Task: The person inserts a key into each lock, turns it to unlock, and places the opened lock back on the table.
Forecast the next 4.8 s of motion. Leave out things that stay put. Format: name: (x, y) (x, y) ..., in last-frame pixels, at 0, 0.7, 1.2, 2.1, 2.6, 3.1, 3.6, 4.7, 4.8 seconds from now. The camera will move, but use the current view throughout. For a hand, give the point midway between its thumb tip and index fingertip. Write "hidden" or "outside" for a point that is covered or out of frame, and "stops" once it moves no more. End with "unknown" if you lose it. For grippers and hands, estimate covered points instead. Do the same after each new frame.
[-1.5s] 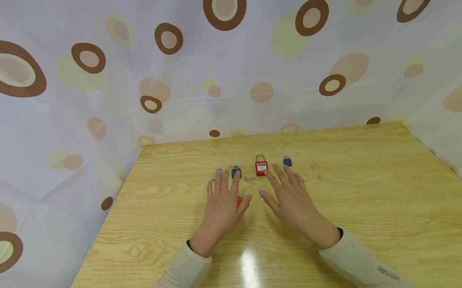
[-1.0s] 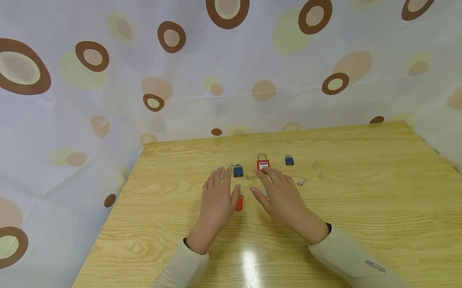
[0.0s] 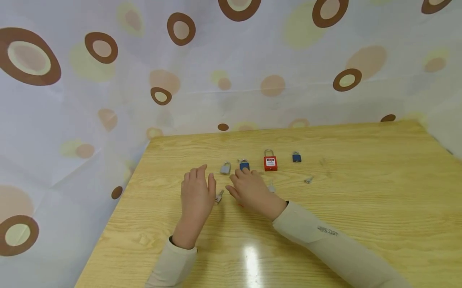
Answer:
silver keys on a small ring: (219, 197) (219, 197) hidden hidden (219, 193) (230, 185) (245, 187) (263, 193) (262, 192)
left hand: (216, 170) (209, 173) (209, 174) (207, 176) (208, 176) (209, 179) (209, 180) (226, 172) (230, 171)
right hand: (236, 184) (225, 192) (225, 193) (225, 195) (227, 191) (236, 185) (251, 190) (268, 198) (268, 197)

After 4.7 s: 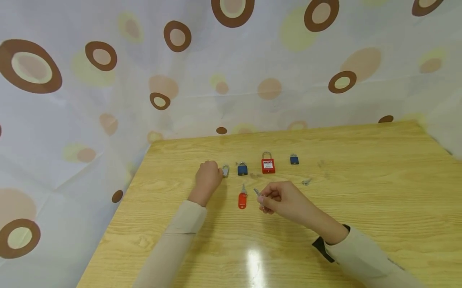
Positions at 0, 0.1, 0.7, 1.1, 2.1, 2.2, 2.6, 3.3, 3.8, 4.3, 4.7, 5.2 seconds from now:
silver padlock: (225, 171) (225, 171) (227, 169) (227, 170) (238, 159) (239, 160) (245, 154) (247, 150) (253, 148) (257, 150) (259, 151) (262, 153)
silver keys on a small ring: (258, 194) (258, 194) (261, 192) (260, 192) (257, 175) (258, 174) (259, 168) (258, 170) (260, 166) (262, 166) stops
left hand: (224, 174) (228, 173) (232, 174) (233, 175) (245, 164) (246, 162) (250, 155) (250, 149) (257, 147) (262, 149) (264, 150) (268, 151)
right hand: (263, 199) (263, 199) (266, 198) (265, 196) (262, 179) (263, 177) (267, 173) (264, 174) (267, 172) (268, 171) stops

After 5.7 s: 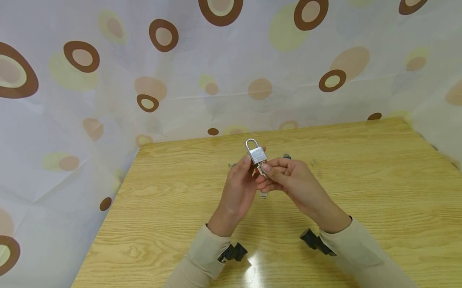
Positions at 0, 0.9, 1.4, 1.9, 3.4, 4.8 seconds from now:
silver padlock: (257, 154) (254, 155) (258, 156) (258, 157) (263, 172) (260, 181)
silver keys on a small ring: (261, 170) (262, 170) (263, 170) (263, 171) (273, 189) (269, 194)
left hand: (263, 152) (259, 157) (261, 157) (260, 158) (264, 162) (259, 162)
right hand: (264, 169) (265, 169) (266, 170) (263, 172) (270, 172) (268, 178)

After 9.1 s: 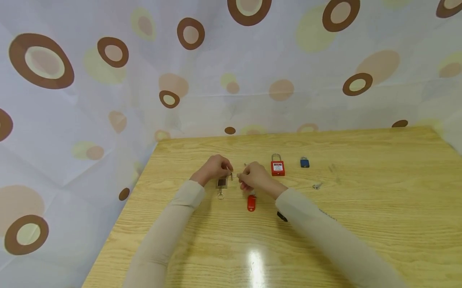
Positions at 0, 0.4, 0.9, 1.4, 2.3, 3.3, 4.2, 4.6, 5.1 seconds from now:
key with red tag: (251, 201) (251, 201) (251, 201) (251, 201) (251, 201) (251, 201) (249, 198) (255, 199) (258, 191)
left hand: (236, 170) (235, 165) (238, 154) (247, 151) unknown
right hand: (243, 178) (257, 174) (267, 176) (266, 184) (255, 193) (255, 194) (257, 189) (260, 187) (264, 179)

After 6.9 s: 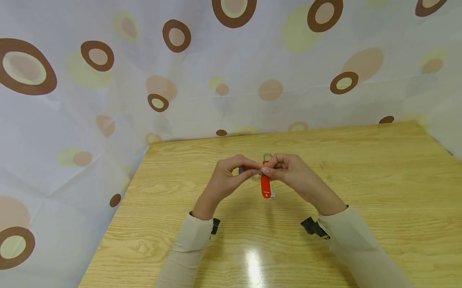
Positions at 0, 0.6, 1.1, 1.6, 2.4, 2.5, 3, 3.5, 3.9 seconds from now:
key with red tag: (265, 183) (263, 169) (261, 168) (254, 162) (270, 166) (270, 167) (272, 168) stops
left hand: (262, 170) (266, 165) (263, 162) (254, 156) (271, 158) (271, 158) (259, 149) (249, 167) (251, 167)
right hand: (268, 170) (272, 159) (269, 161) (268, 159) (274, 155) (274, 156) (273, 160) stops

